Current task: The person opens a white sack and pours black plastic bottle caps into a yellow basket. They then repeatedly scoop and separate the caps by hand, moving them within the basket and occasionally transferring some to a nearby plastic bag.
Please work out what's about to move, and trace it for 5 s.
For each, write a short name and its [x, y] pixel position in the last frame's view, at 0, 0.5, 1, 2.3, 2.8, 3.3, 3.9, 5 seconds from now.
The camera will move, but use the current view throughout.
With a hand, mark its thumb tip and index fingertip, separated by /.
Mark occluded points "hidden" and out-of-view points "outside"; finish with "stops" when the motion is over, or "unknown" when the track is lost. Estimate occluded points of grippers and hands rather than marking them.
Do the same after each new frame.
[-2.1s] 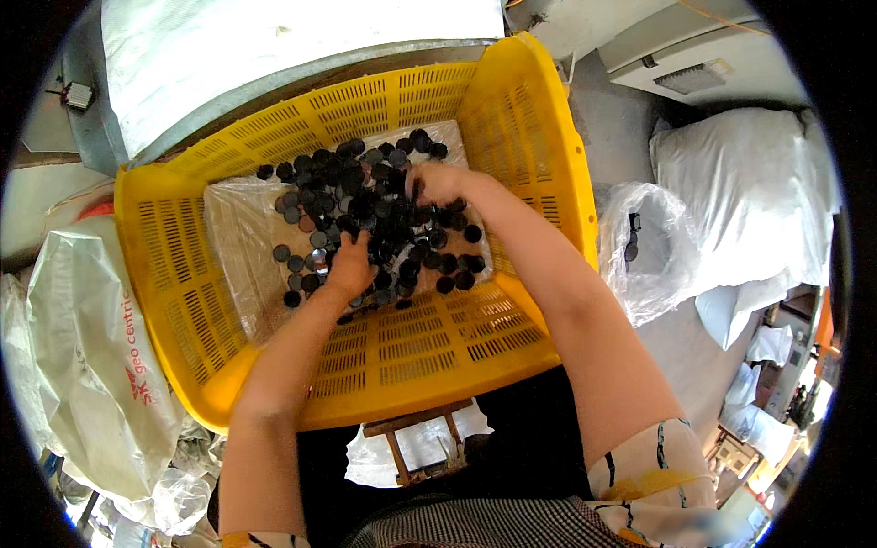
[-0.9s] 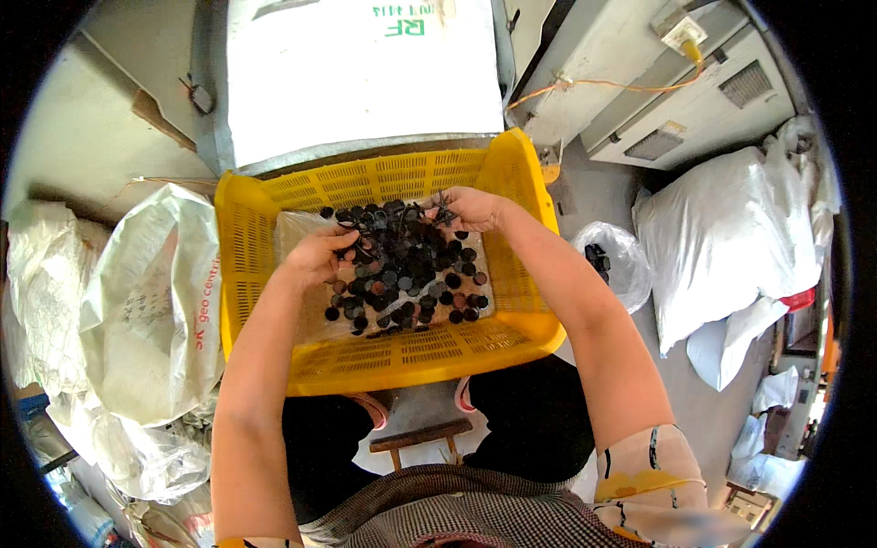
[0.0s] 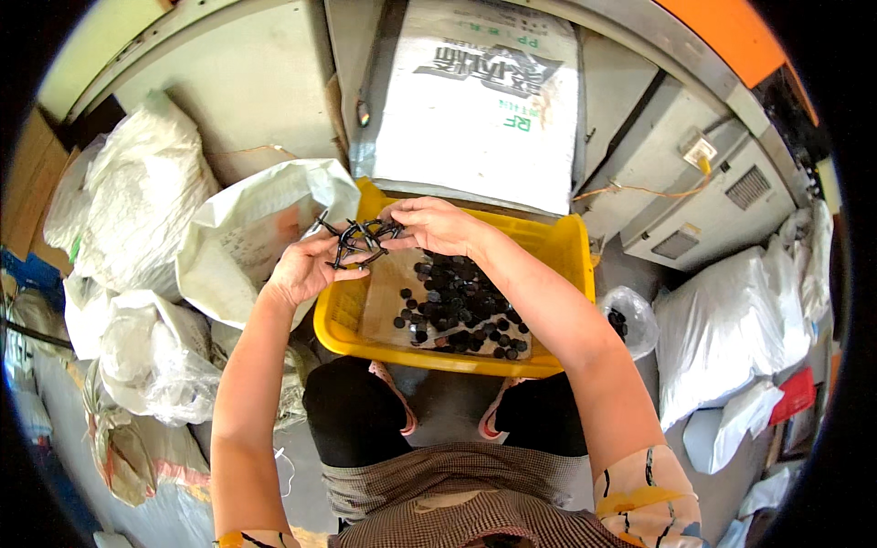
bunch of black plastic sprues: [360, 240] [261, 233] hidden hidden hidden hidden hidden hidden
black plastic sprue: hidden hidden hidden [466, 336] [351, 225] hidden hidden hidden
left hand: [334, 236]/[355, 226] [235, 221]/[248, 216] [405, 283]/[408, 268] [409, 317]/[404, 303] [404, 322]/[399, 310] [409, 346]/[406, 336] [442, 348]/[443, 340] [445, 323]/[434, 305]
right hand: [394, 211]/[381, 217] [262, 179]/[276, 172] [479, 318]/[465, 299] [477, 328]/[476, 318] [376, 218]/[377, 213] [469, 337]/[455, 332] [470, 349]/[468, 349] [498, 357]/[482, 352]

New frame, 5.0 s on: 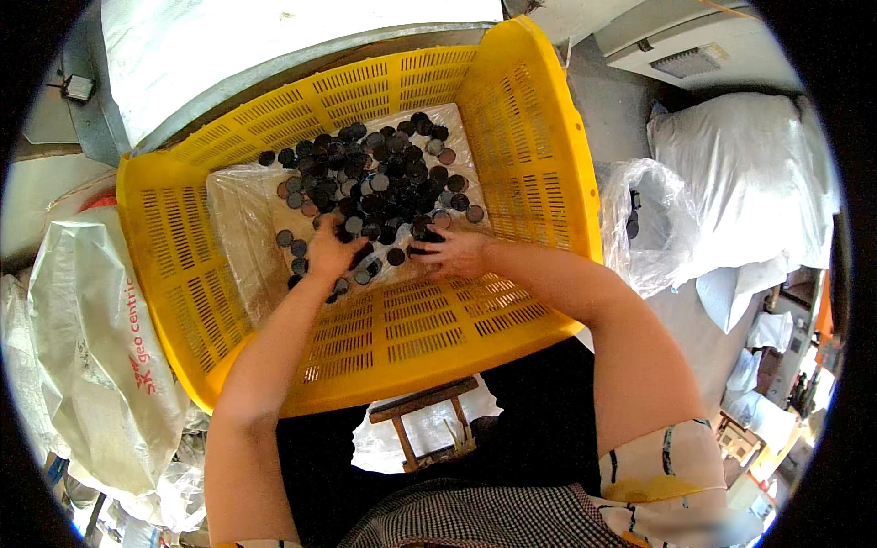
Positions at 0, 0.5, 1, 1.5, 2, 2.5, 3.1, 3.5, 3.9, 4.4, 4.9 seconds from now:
handful of black bottle caps: hidden hidden hidden hidden hidden [370, 194] [379, 191] [659, 212] [639, 200] hidden hidden
left hand: [360, 248]/[334, 226] [361, 272]/[319, 241] [342, 300]/[327, 289] [386, 274]/[346, 248] [327, 199]/[294, 199] [354, 172]/[346, 191] [361, 156]/[377, 159] [657, 159]/[645, 166] [665, 228]/[647, 206] [355, 212]/[340, 194] [334, 233]/[324, 214]
right hand: [454, 266]/[428, 265] [450, 269]/[424, 266] [469, 242]/[464, 197] [446, 253]/[426, 210] [423, 210]/[398, 150] [389, 225]/[377, 166] [396, 230]/[385, 153] [640, 247]/[684, 181] [639, 225]/[643, 206] [413, 152]/[419, 124] [409, 135]/[408, 133]

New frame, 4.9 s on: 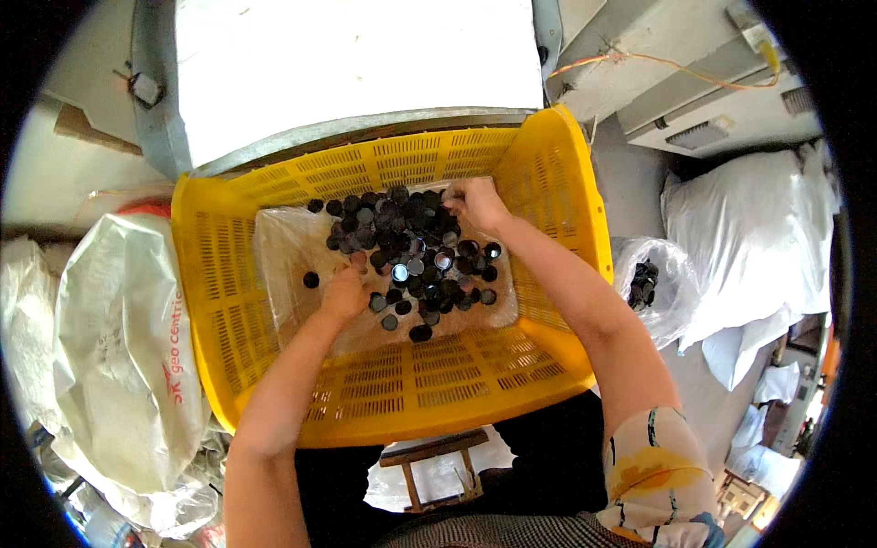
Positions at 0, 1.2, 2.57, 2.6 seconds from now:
pile of black bottle caps: [408, 253] [416, 260] [431, 262] [427, 262]
left hand: [370, 285]/[361, 267] [392, 220]/[369, 204] [388, 283]/[359, 233] [389, 288]/[358, 235]
right hand: [449, 205]/[447, 202] [445, 202]/[465, 185] [480, 251]/[458, 207] [476, 250]/[452, 206]

